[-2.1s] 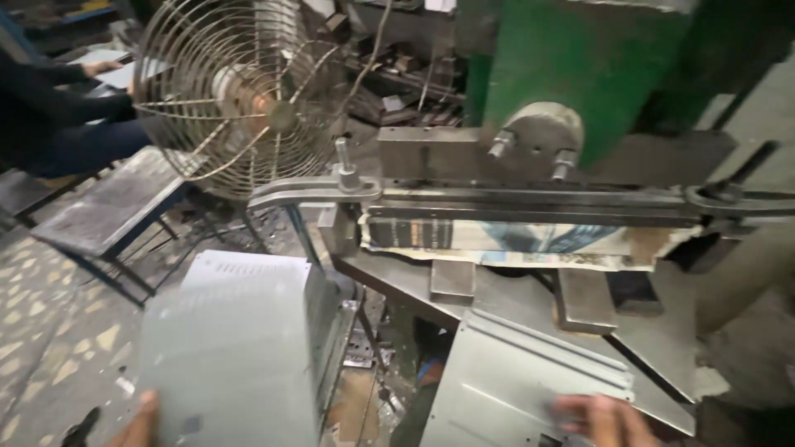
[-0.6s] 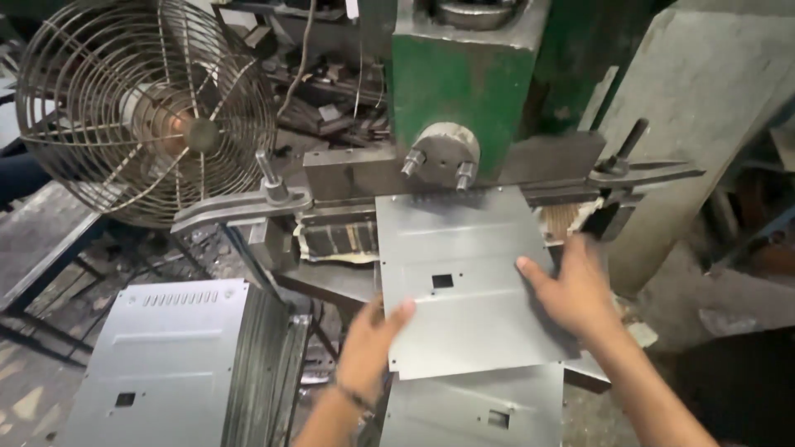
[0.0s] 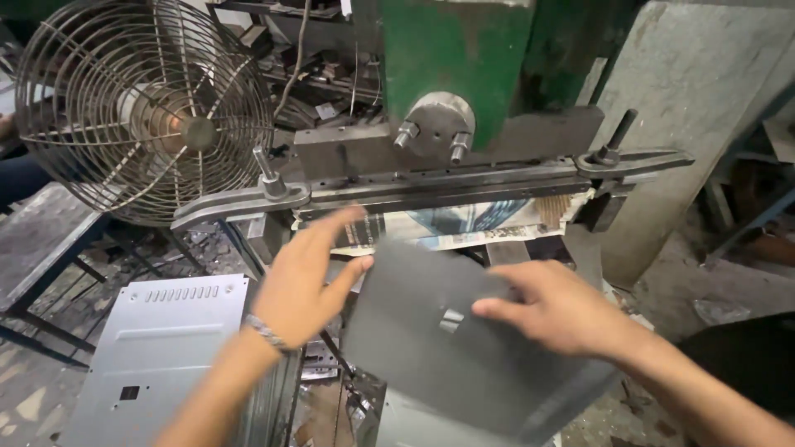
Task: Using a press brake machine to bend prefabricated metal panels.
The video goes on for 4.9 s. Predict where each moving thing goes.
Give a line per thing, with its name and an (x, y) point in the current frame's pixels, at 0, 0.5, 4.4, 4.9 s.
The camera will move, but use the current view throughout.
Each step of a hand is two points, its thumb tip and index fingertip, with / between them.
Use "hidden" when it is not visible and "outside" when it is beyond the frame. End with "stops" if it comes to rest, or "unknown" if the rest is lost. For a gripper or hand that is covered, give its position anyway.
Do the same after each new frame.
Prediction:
grey louvered metal panel: (466, 341) (477, 267) (487, 415) (487, 415)
grey louvered metal panel: hidden hidden (178, 374) (197, 378)
left hand: (370, 284)/(363, 250) (407, 237)/(412, 243) (155, 391)/(75, 409) unknown
right hand: (482, 319)/(489, 297) (517, 234)/(507, 249) (467, 409)/(482, 372) (469, 410)/(480, 377)

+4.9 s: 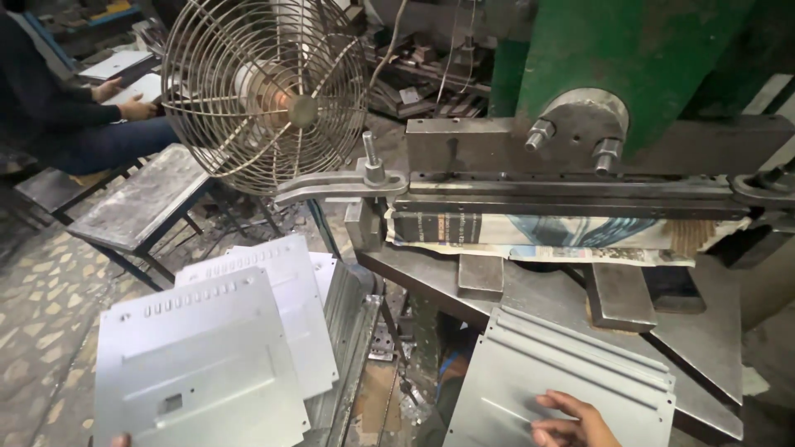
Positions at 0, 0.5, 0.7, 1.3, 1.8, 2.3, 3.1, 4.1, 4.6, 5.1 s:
grey louvered metal panel: (275, 340) (287, 345) (524, 344) (714, 316) (756, 327) hidden (709, 327) (706, 369) outside outside
grey louvered metal panel: (288, 298) (288, 298) (288, 298) (288, 298) (288, 298) (288, 298) (288, 298) (288, 298) (248, 345) (354, 337)
right hand: (539, 429)/(556, 396) (554, 424)/(536, 414) (596, 357)/(593, 353) (662, 291)/(650, 293) (656, 293)/(660, 295) (627, 389)/(622, 311) (655, 274)/(637, 288) (676, 313)/(669, 312) (725, 353)/(709, 349) (620, 351)/(595, 356)

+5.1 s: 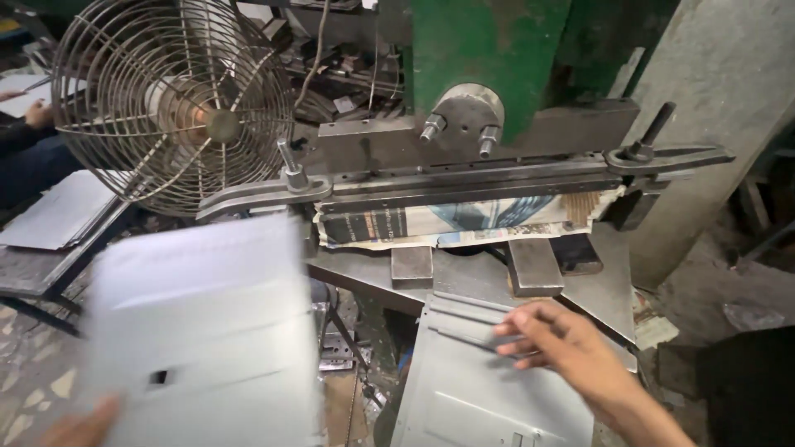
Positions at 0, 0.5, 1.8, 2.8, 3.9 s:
grey louvered metal panel: (291, 333) (496, 267) (499, 260) (493, 321) (502, 259)
right hand: (524, 311)/(509, 320) (553, 240)/(553, 249) (547, 235)/(545, 244) (473, 303)/(447, 229) (554, 218)/(543, 234)

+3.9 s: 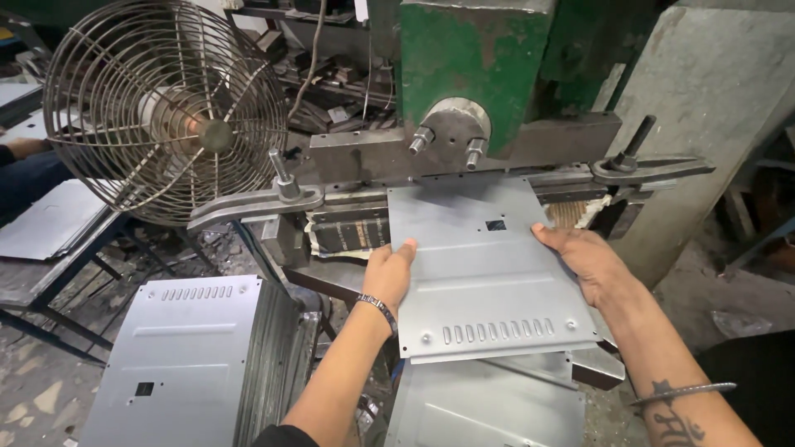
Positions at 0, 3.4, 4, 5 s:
grey louvered metal panel: (487, 267) (484, 429) stops
grey louvered metal panel: (176, 372) (196, 389) (470, 277) (469, 297)
left hand: (411, 242)/(419, 255) (198, 444)/(197, 442) (403, 271)/(410, 274) (430, 359)/(428, 332)
right hand: (537, 227)/(527, 242) (689, 314)/(629, 206) (532, 265)/(525, 273) (499, 275)/(517, 226)

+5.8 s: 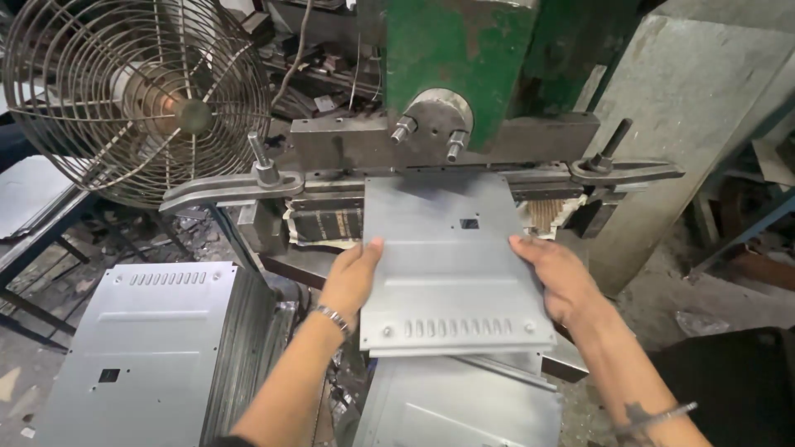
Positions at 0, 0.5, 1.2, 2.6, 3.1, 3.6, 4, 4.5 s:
grey louvered metal panel: (139, 360) (139, 360) (139, 360) hidden hidden (115, 422) (157, 400) (176, 409)
left hand: (378, 243)/(376, 259) (384, 232)/(387, 256) (387, 242)/(391, 247) unknown
right hand: (514, 241)/(501, 248) (515, 231)/(508, 237) (522, 242)/(515, 247) (465, 367)/(452, 378) (468, 375)/(456, 382) (441, 373)/(429, 381) (307, 382)/(305, 382) (264, 394)/(261, 393)

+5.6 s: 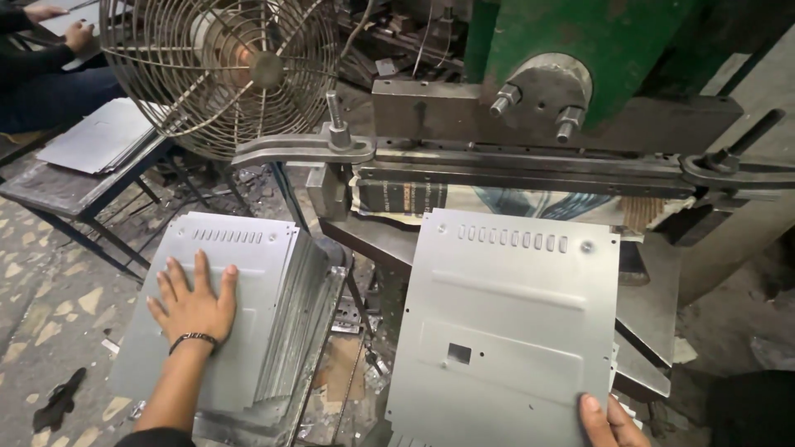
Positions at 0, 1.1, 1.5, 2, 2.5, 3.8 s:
grey louvered metal panel: (507, 335) (540, 254) (540, 255) (541, 257) (542, 255) (540, 249)
left hand: (232, 269)/(198, 250) (441, 217)/(463, 247) (443, 207)/(447, 241) (445, 209)/(447, 243) (469, 235)/(473, 244) (464, 212)/(470, 225)
right hand: (585, 395)/(577, 377) (625, 270)/(602, 278) (613, 229)/(594, 237) (614, 230)/(597, 240) (607, 237)/(614, 234) (620, 256)/(605, 263)

